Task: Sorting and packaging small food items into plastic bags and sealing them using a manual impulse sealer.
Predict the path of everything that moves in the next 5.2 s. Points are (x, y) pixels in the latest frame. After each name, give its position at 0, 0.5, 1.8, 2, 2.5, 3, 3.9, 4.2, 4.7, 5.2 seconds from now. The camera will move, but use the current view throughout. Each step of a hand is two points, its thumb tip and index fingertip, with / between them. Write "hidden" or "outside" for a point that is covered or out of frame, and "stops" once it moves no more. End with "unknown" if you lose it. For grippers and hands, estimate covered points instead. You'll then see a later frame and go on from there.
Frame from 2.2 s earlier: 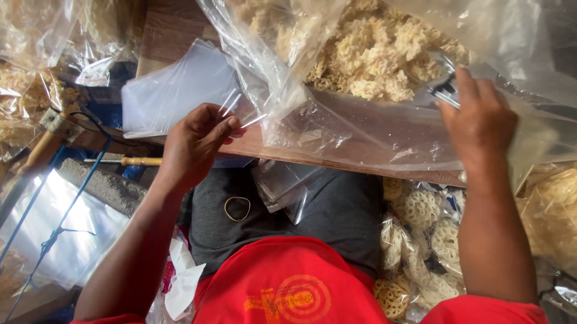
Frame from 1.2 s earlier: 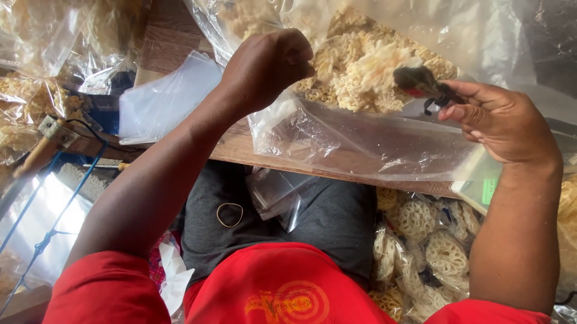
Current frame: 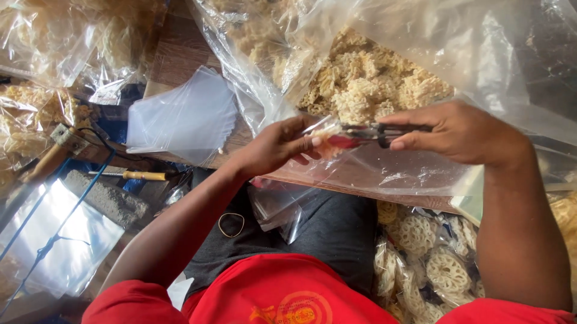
small metal tongs: (377, 135) (351, 167) (388, 112) (362, 99) (396, 94) (392, 129) (410, 101) (392, 98) (389, 106) (392, 104)
small clear plastic bag: (316, 144) (290, 195) (266, 171) (278, 162) (293, 149) (305, 149) (273, 151) (275, 151) (280, 153) (275, 152)
orange-tinted curly cracker: (325, 141) (295, 190) (265, 161) (276, 159) (286, 149) (302, 150) (271, 157) (272, 157) (276, 160) (271, 158)
pale curly cracker: hidden hidden hidden (366, 85) (350, 88) (343, 119) (273, 137) (274, 138) (281, 140) (275, 139)
left hand: (316, 144)/(324, 129) (292, 211)/(301, 200) (266, 171)/(270, 140) (289, 174)/(285, 136) (286, 166)/(281, 128) (299, 166)/(299, 126) (275, 172)/(276, 146) (276, 171)/(276, 150) (284, 172)/(280, 148) (279, 170)/(276, 148)
right hand: (401, 149)/(385, 127) (371, 182)/(355, 149) (398, 123)/(400, 96) (367, 110)/(373, 89) (411, 111)/(410, 88) (410, 148)/(406, 117) (419, 120)/(430, 86) (397, 112)/(414, 88) (384, 121)/(402, 99) (388, 117)/(410, 93)

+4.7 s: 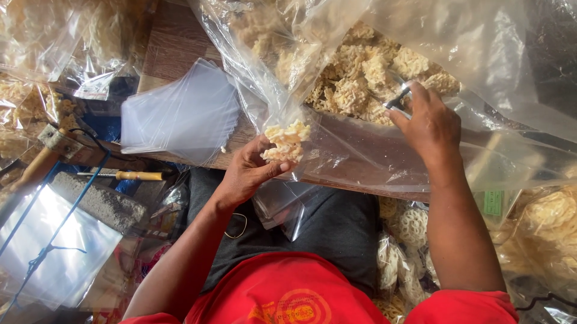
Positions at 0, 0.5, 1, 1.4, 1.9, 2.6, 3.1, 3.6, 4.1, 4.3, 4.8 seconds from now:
small metal tongs: (398, 96) (402, 94) (425, 152) (439, 108) (405, 91) (431, 138) (419, 141) (391, 139) (350, 181) (400, 176) (409, 175)
small clear plastic bag: (287, 147) (281, 145) (284, 146) (289, 146) (297, 144) (310, 146) (314, 150) (317, 150) (298, 192) (266, 210) (257, 210)
orange-tinted curly cracker: (282, 154) (277, 152) (281, 153) (284, 153) (289, 150) (297, 151) (299, 153) (293, 181) (286, 210) (261, 225) (253, 225)
pale curly cracker: (288, 133) (281, 131) (285, 134) (290, 135) (299, 135) (315, 142) (315, 146) (306, 150) (293, 195) (265, 209) (256, 208)
pale curly cracker: (379, 70) (379, 70) (379, 70) (379, 70) (379, 70) (362, 120) (351, 133) (325, 139) (301, 182) (268, 194) (258, 192)
left hand: (291, 167)/(287, 142) (285, 165)/(282, 142) (290, 167)/(286, 142) (288, 166)/(288, 141) (294, 164)/(288, 133) (298, 165)/(302, 128) (297, 166)/(303, 132) (309, 169)/(318, 128) (302, 194)/(306, 186) (259, 199)/(268, 183) (246, 188)/(253, 185)
right hand: (392, 111)/(411, 89) (397, 108)/(423, 83) (389, 170)/(452, 138) (424, 121)/(456, 89) (406, 106)/(417, 89) (452, 160)/(442, 124) (443, 164)/(427, 130) (419, 158)/(401, 128) (372, 189)/(357, 165) (405, 191)/(414, 152) (399, 187)/(429, 166)

